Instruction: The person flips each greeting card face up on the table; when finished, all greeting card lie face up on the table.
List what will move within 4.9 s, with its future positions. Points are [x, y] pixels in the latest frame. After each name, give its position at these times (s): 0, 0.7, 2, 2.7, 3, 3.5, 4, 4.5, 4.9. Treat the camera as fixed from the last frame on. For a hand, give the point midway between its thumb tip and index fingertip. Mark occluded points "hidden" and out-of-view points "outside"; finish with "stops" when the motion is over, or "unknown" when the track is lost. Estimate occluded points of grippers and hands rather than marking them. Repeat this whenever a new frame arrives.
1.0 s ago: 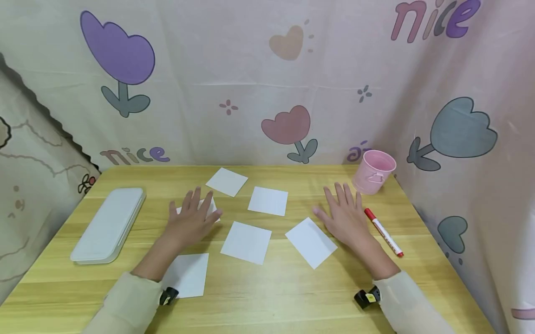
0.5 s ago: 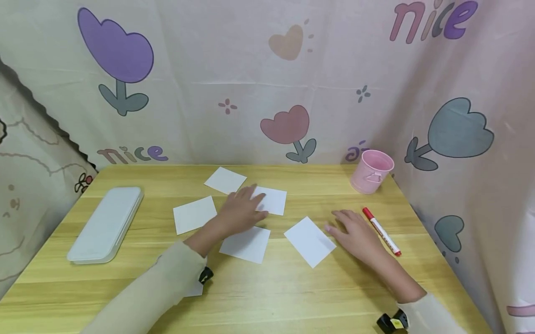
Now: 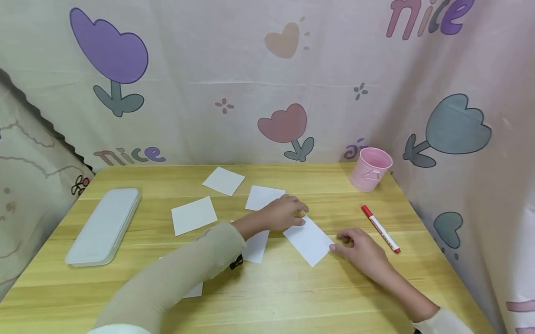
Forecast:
white greeting card with red calligraphy: [309, 240] [310, 239] [314, 239] [307, 227] [292, 219] [273, 212] [282, 198] [282, 214] [277, 213]
left hand: [302, 220] [304, 225] [303, 226] [295, 211] [274, 200] [257, 189] [279, 208] [271, 203] [262, 193]
right hand: [329, 243] [326, 249] [328, 240] [322, 222] [310, 212] [290, 212] [288, 202] stops

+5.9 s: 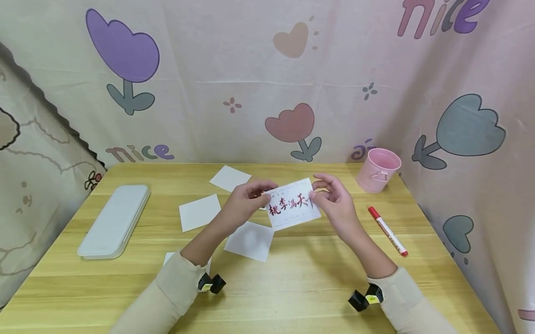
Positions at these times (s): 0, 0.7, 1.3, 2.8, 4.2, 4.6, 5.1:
white greeting card with red calligraphy: [293, 204] [323, 209] [329, 206] stops
left hand: [270, 194] [300, 197] [309, 194] [258, 190] [256, 191] stops
right hand: [309, 187] [333, 191] [338, 191] [283, 193] stops

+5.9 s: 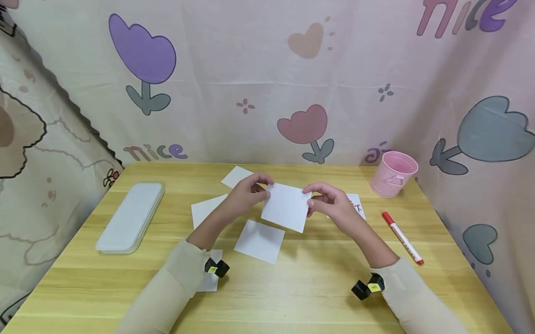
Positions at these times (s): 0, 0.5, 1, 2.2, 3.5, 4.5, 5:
white greeting card with red calligraphy: [286, 207] [286, 204] [294, 206] [321, 227] [354, 243] stops
left hand: [266, 190] [277, 197] [289, 206] [296, 214] [327, 232] [256, 221] [246, 227]
right hand: [301, 198] [301, 204] [300, 197] [331, 212] [361, 229] [287, 232] [274, 235]

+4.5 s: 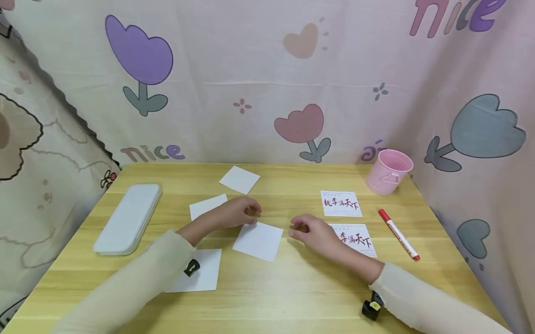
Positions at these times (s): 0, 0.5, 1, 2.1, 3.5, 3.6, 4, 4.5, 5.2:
white greeting card with red calligraphy: [258, 240] [259, 239] [261, 238] [263, 240] [262, 237] [263, 237] [262, 235] [264, 225] [276, 193]
left hand: [254, 220] [244, 226] [243, 229] [245, 232] [246, 233] [247, 233] [247, 234] [251, 219] [261, 194]
right hand: [285, 230] [273, 233] [273, 233] [271, 235] [270, 234] [270, 235] [270, 234] [274, 222] [290, 213]

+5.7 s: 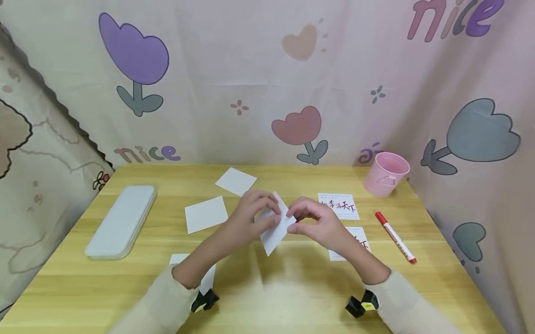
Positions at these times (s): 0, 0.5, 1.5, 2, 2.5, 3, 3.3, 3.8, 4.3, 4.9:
white greeting card with red calligraphy: [275, 224] [286, 218] [286, 234] [281, 213] [295, 209] [299, 206] stops
left hand: [274, 219] [282, 220] [273, 211] [263, 205] [273, 200] [280, 196] [279, 197] [266, 189] [204, 198] [182, 214]
right hand: [284, 225] [283, 216] [285, 210] [297, 195] [300, 195] [305, 196] [304, 196] [295, 192] [238, 194] [211, 205]

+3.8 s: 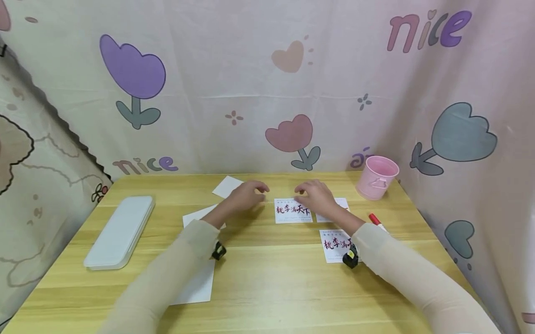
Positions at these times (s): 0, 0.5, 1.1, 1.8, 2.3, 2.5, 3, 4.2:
white greeting card: [197, 217] [197, 217] [204, 222] [204, 223] [204, 222] [204, 221] [204, 221] [211, 204]
left hand: [261, 195] [201, 205] [179, 221] [179, 224] [179, 222] [180, 221] [179, 220] [187, 191]
right hand: [289, 196] [234, 200] [208, 211] [208, 212] [209, 211] [209, 211] [209, 211] [221, 191]

